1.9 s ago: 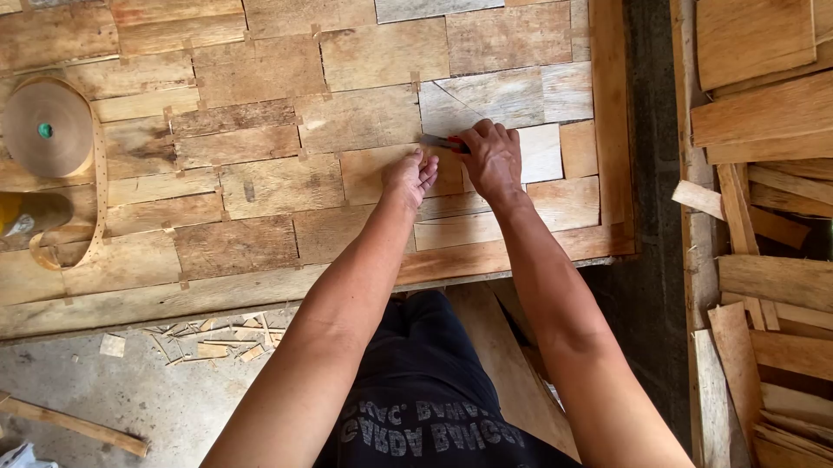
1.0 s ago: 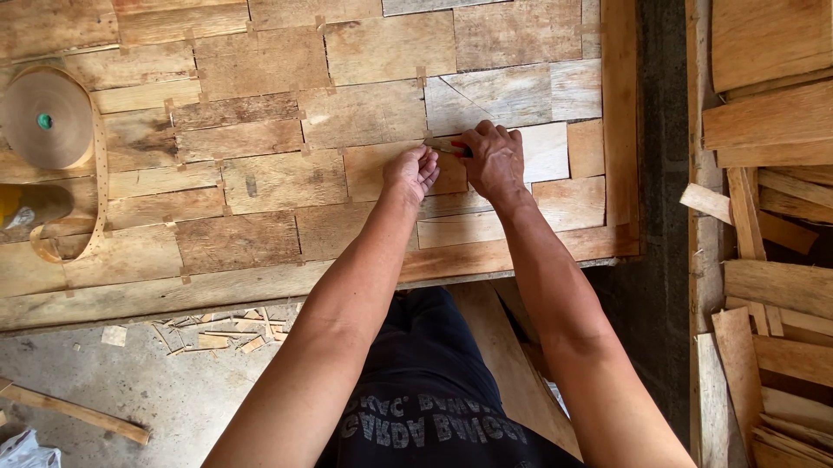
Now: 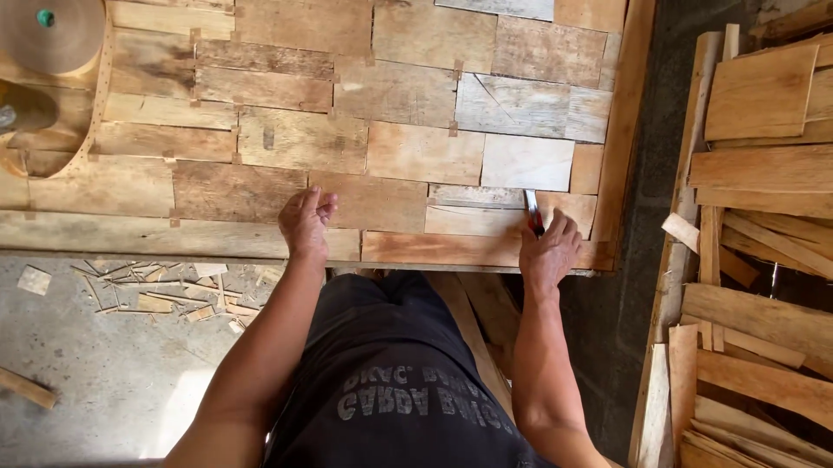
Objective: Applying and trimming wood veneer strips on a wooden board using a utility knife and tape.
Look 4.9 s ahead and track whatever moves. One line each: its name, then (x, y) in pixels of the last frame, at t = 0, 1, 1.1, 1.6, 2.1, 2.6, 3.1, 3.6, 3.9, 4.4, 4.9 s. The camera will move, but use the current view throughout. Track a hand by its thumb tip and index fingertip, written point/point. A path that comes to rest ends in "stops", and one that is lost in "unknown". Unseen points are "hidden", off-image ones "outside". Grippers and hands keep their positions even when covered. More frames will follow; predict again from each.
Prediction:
red utility knife: (535, 218) (548, 227) (548, 227) (548, 227) (548, 227) (548, 227) (548, 227) (548, 227) (548, 227) (548, 227) (556, 229)
short strip of brown tape: (314, 191) (365, 214) (387, 209) (425, 223) (441, 202) (438, 196) (441, 194) (440, 193) (444, 191) stops
left hand: (317, 188)/(319, 191) (368, 222)/(368, 217) (389, 217)/(389, 213) (427, 223)/(428, 223) (439, 207)/(441, 204) (436, 200)/(439, 202) (434, 203)/(438, 206) (412, 191)/(439, 201) (412, 190)/(445, 199) (447, 195)/(451, 196) (447, 199)/(452, 202)
right hand: (524, 227)/(558, 209) (415, 175)/(410, 165) (404, 198)/(401, 192) (420, 223)/(426, 224) (438, 195)/(442, 194) (434, 188)/(441, 185) (437, 180)/(451, 169) (440, 186)/(454, 170) (449, 181)/(455, 170) (529, 221)/(549, 212) (548, 251)/(562, 239)

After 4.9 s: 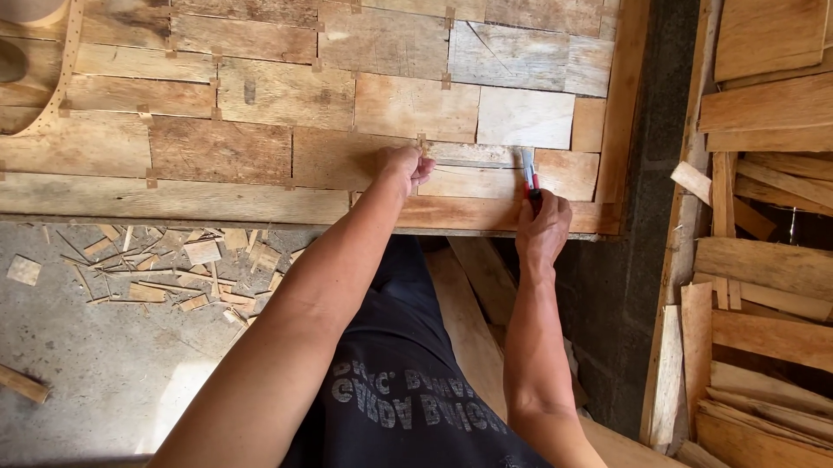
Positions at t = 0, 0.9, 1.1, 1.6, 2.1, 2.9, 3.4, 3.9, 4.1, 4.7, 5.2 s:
red utility knife: (532, 186) (450, 153) (449, 153) (451, 162) (500, 168) (498, 179) (498, 179) (498, 179) (498, 179) (490, 171) (430, 187)
short strip of brown tape: (422, 144) (418, 146) (419, 146) (421, 149) (411, 176) (377, 193) hidden hidden hidden hidden hidden
left hand: (419, 150)/(424, 154) (417, 149)/(422, 149) (419, 150)/(422, 151) (417, 153)/(422, 155) (403, 177)/(411, 180) (386, 192)/(391, 185) (404, 230)/(400, 192) (406, 234)/(401, 192) (399, 230)/(397, 188) (368, 236)/(364, 203) (371, 234)/(372, 203)
right hand: (523, 205)/(538, 193) (461, 166)/(458, 148) (462, 168)/(458, 153) (465, 175)/(464, 164) (488, 186)/(497, 174) (431, 199)/(434, 200) (423, 193)/(426, 191) (422, 197)/(423, 193) (434, 185)/(430, 182) (493, 187)/(513, 155) (451, 192)/(445, 170)

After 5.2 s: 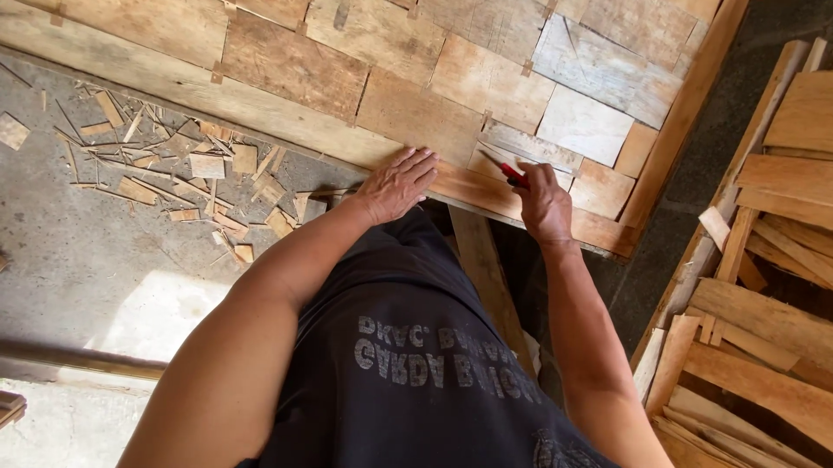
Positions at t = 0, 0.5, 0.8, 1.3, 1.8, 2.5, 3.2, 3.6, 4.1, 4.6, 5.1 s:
red utility knife: (512, 173) (480, 163) (476, 162) (480, 163) (489, 166) (495, 171) (521, 174) (565, 180) (573, 183) stops
left hand: (422, 197)/(434, 169) (422, 186)/(431, 157) (421, 186)/(432, 155) (420, 183)/(430, 153) (419, 185)/(430, 154) (418, 185)/(428, 155) (418, 182)/(425, 150) (451, 166)/(454, 166) (457, 174)/(457, 171) (453, 188)/(453, 182) (457, 194)/(455, 187)
right hand: (519, 186)/(524, 164) (504, 164)/(484, 148) (500, 164)/(481, 151) (501, 166)/(483, 155) (516, 170)/(494, 159) (523, 175)/(498, 162) (538, 183)/(515, 174) (560, 192)/(587, 177) (520, 185)/(514, 188) (484, 166)/(485, 166) (483, 163)/(487, 163)

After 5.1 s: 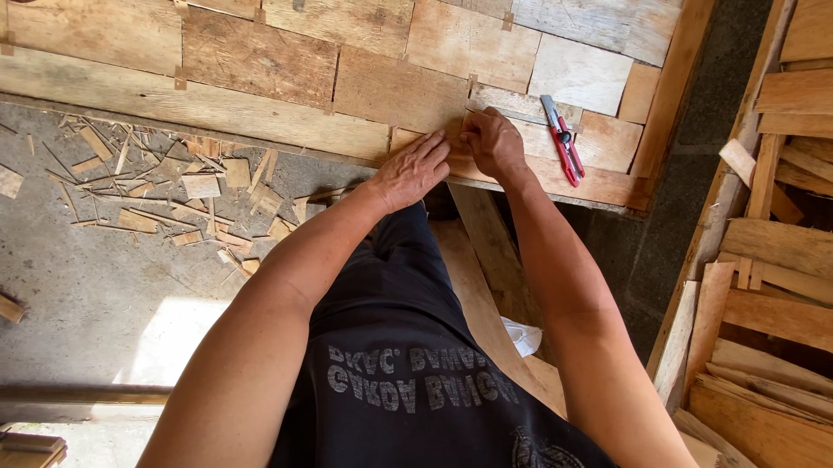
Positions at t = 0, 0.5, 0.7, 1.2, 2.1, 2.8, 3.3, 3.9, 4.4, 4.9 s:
red utility knife: (564, 139) (564, 139) (564, 139) (564, 139) (536, 113) (391, 81) (72, 156) outside outside outside
left hand: (441, 173)/(437, 166) (439, 175)/(443, 164) (439, 176)/(440, 165) (439, 173)/(443, 162) (249, 194)/(243, 188) (211, 290)/(217, 292) (134, 311)/(163, 312) outside outside outside
right hand: (462, 135)/(466, 134) (459, 142)/(462, 132) (468, 156)/(459, 127) (454, 127)/(486, 101) (541, 128)/(558, 107) (402, 85)/(413, 86) (117, 160)/(111, 126) outside outside outside

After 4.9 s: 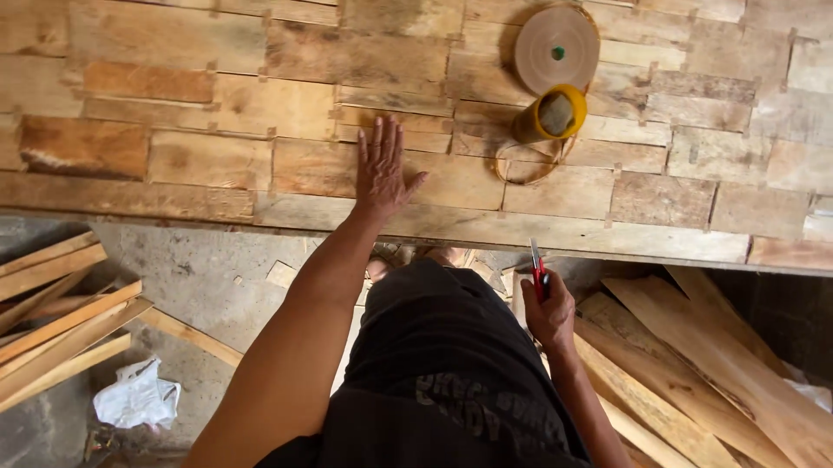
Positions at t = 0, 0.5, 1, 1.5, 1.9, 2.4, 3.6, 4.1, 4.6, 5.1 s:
red utility knife: (540, 277) (550, 275) (531, 287) (550, 232) (543, 205) (540, 207) (554, 212) (654, 233) (673, 205) (700, 166)
left hand: (429, 172)/(398, 123) (456, 187)/(438, 128) (455, 173)/(442, 112) (458, 215)/(472, 164) (458, 246)/(480, 200) (456, 251)/(478, 198) (465, 251)/(488, 207) (485, 259)/(503, 205) (519, 268)/(537, 217) (540, 254)/(538, 195)
right hand: (525, 282)/(537, 275) (533, 277)/(544, 272) (524, 294)/(521, 283) (544, 232)/(538, 233) (518, 199)/(528, 198) (513, 202)/(519, 204) (526, 209)/(539, 208) (638, 224)/(652, 230) (646, 195)/(659, 199) (676, 155)/(688, 160)

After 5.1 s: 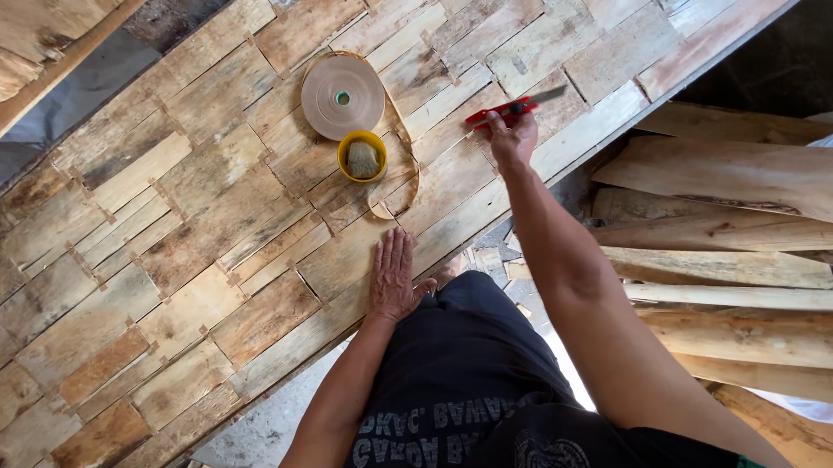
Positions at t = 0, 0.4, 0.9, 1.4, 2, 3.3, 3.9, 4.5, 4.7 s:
red utility knife: (514, 109) (560, 70) (518, 121) (399, 261) (332, 212) (334, 213) (335, 211) (334, 220) (334, 220)
left hand: (438, 280)/(406, 232) (387, 259)/(339, 246) (345, 256)/(293, 251) (326, 270)/(279, 251) (303, 305)/(278, 265) (306, 328)/(300, 287) (306, 322)/(297, 277) (324, 256)/(303, 217) (321, 255)/(310, 217)
right hand: (492, 112)/(504, 108) (536, 70)/(548, 66) (510, 138)/(513, 128) (406, 262)/(402, 252) (348, 235)/(342, 205) (351, 236)/(339, 206) (353, 231)/(342, 200) (347, 246)/(342, 221) (346, 246)/(343, 219)

